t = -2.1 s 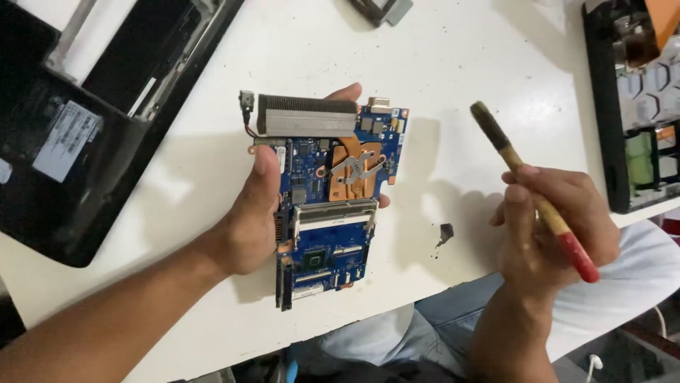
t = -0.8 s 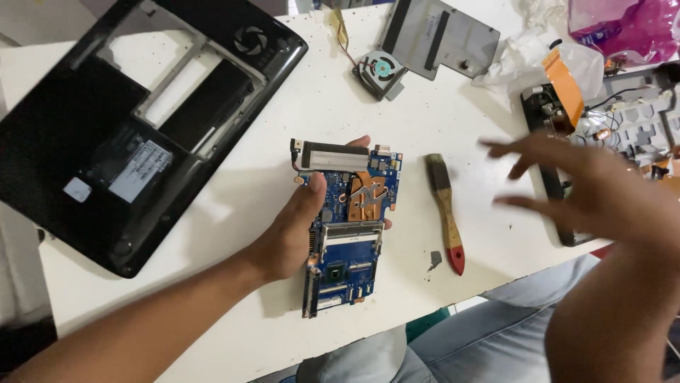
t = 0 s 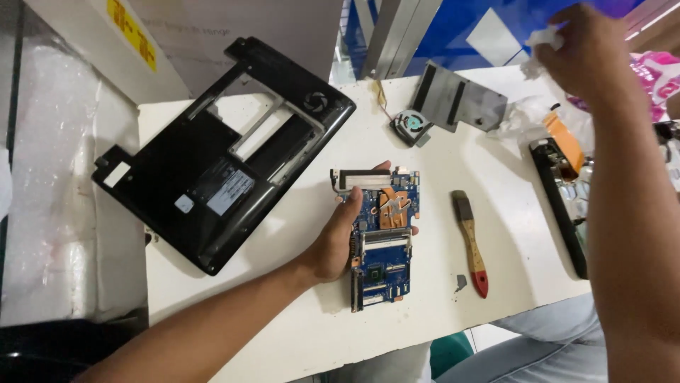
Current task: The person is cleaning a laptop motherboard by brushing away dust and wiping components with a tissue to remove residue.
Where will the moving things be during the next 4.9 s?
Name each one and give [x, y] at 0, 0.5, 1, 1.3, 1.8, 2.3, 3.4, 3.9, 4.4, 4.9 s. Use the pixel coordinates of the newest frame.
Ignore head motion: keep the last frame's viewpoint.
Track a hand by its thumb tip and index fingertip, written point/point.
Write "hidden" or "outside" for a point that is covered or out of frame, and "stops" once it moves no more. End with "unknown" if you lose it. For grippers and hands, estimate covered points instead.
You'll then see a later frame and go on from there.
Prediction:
blue laptop motherboard: [382, 232] [385, 221] [386, 217] [388, 214] [390, 209] [392, 210] [393, 210] [390, 208] [385, 203] [391, 207]
crumpled white tissue: [542, 48] [467, 286] [410, 284] [395, 270] [397, 273] [410, 273] [399, 267] [409, 273] stops
left hand: [356, 189]/[389, 165] [363, 185]/[388, 160] [394, 199]/[385, 158] [394, 200]/[389, 163] [385, 191]/[396, 164] [387, 193]/[407, 193] [387, 192]/[408, 188] [380, 190]/[408, 183] [377, 185]/[376, 218] [376, 185]/[401, 160]
right hand: [545, 48]/[552, 23] [450, 286]/[454, 282] [411, 286]/[416, 282] [393, 273]/[395, 273] [401, 276]/[397, 282] [420, 276]/[411, 282] [396, 264]/[398, 268] [392, 276]/[426, 275] [392, 270]/[425, 273] [389, 264]/[414, 277]

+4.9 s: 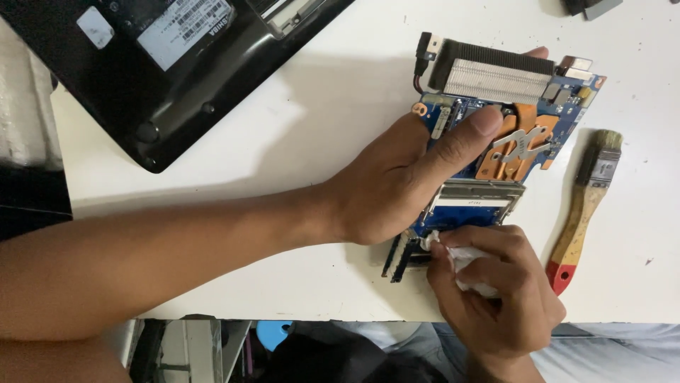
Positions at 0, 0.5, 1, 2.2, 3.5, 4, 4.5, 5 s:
crumpled white tissue: [465, 265] [458, 257] [506, 261] [467, 275] [489, 269] [516, 295] [514, 284] [488, 291]
left hand: [493, 118]/[547, 59] [492, 114]/[550, 60] [495, 118]/[548, 119] [492, 115]/[507, 171] [492, 128]/[527, 158] [489, 123]/[428, 189] [492, 120]/[532, 151] [492, 124]/[421, 174]
right hand: [434, 240]/[469, 280] [432, 244]/[464, 283] [489, 239]/[542, 287] [437, 251]/[473, 264] [464, 241]/[503, 285] [503, 260]/[568, 306] [479, 250]/[550, 296] [458, 266]/[512, 307]

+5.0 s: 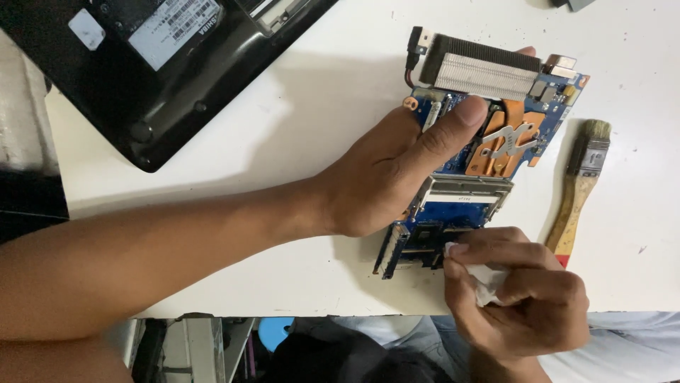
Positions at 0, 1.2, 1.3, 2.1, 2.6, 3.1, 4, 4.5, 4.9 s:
crumpled white tissue: [483, 281] [461, 275] [460, 273] [455, 270] [460, 265] [451, 263] [454, 260] [443, 272] [440, 271]
left hand: [479, 112]/[413, 165] [475, 112]/[416, 168] [473, 110]/[458, 180] [470, 115]/[443, 181] [469, 115]/[459, 182] [471, 115]/[412, 174] [472, 114]/[418, 165] [471, 114]/[468, 178] [474, 117]/[404, 170]
right hand: [454, 257]/[507, 296] [431, 254]/[493, 299] [432, 253]/[495, 299] [425, 248]/[485, 297] [431, 239]/[487, 293] [429, 244]/[473, 287] [432, 236]/[474, 287] [421, 244]/[463, 296] [417, 244]/[461, 294]

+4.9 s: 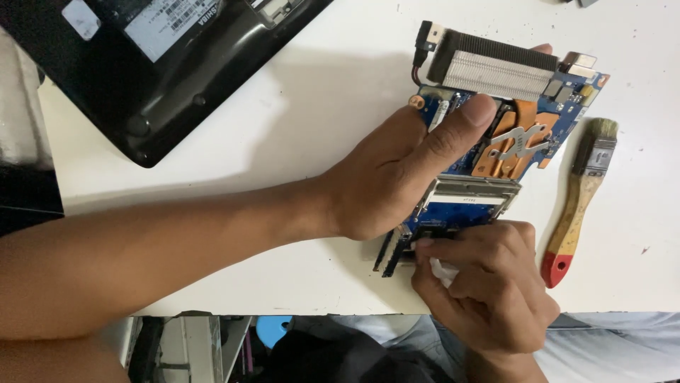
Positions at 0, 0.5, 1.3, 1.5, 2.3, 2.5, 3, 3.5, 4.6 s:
crumpled white tissue: [443, 270] [456, 259] [463, 269] [462, 269] [460, 264] stops
left hand: [487, 113]/[409, 167] [484, 112]/[467, 176] [486, 110]/[424, 170] [482, 108]/[537, 132] [506, 140]/[543, 125] [502, 141]/[534, 121] [502, 142]/[466, 169] [501, 142]/[525, 128] [506, 142]/[510, 156]
right hand: [420, 243]/[465, 294] [429, 236]/[467, 287] [425, 233]/[463, 275] [426, 234]/[465, 273] [430, 233]/[462, 273] [428, 233]/[463, 270] [428, 231]/[461, 271] stops

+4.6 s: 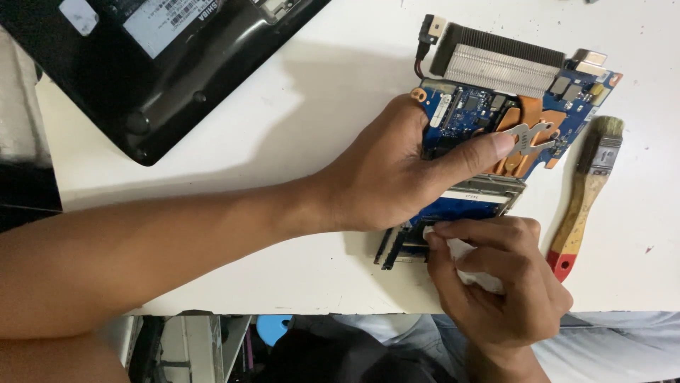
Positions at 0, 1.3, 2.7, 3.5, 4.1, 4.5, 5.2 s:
crumpled white tissue: [465, 261] [461, 260] [466, 261] [482, 261] stops
left hand: [509, 138]/[513, 152] [486, 139]/[445, 164] [500, 140]/[495, 161] [501, 140]/[478, 168] [421, 132]/[447, 74] [421, 92]/[497, 72] [423, 108]/[483, 97]
right hand: [433, 226]/[466, 270] [432, 231]/[457, 265] [433, 226]/[464, 269] [450, 230]/[491, 275] stops

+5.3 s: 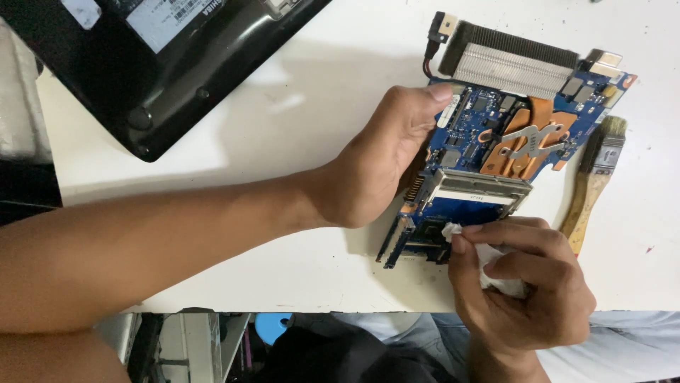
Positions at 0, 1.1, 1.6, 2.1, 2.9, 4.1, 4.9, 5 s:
crumpled white tissue: [489, 261] [489, 260] [472, 263] [455, 264] [458, 265] [525, 293] [459, 266] [460, 266]
left hand: [432, 116]/[475, 95] [453, 116]/[498, 126] [494, 128]/[438, 167] [491, 149]/[538, 146] [508, 136]/[444, 170] [484, 148]/[535, 113] [510, 130]/[433, 159] [508, 129]/[434, 161]
right hand: [455, 227]/[497, 273] [458, 227]/[501, 271] [439, 229]/[476, 270] [424, 241]/[463, 277] [427, 240]/[472, 276] [554, 275]/[585, 311] [429, 239]/[465, 277] [429, 239]/[465, 278]

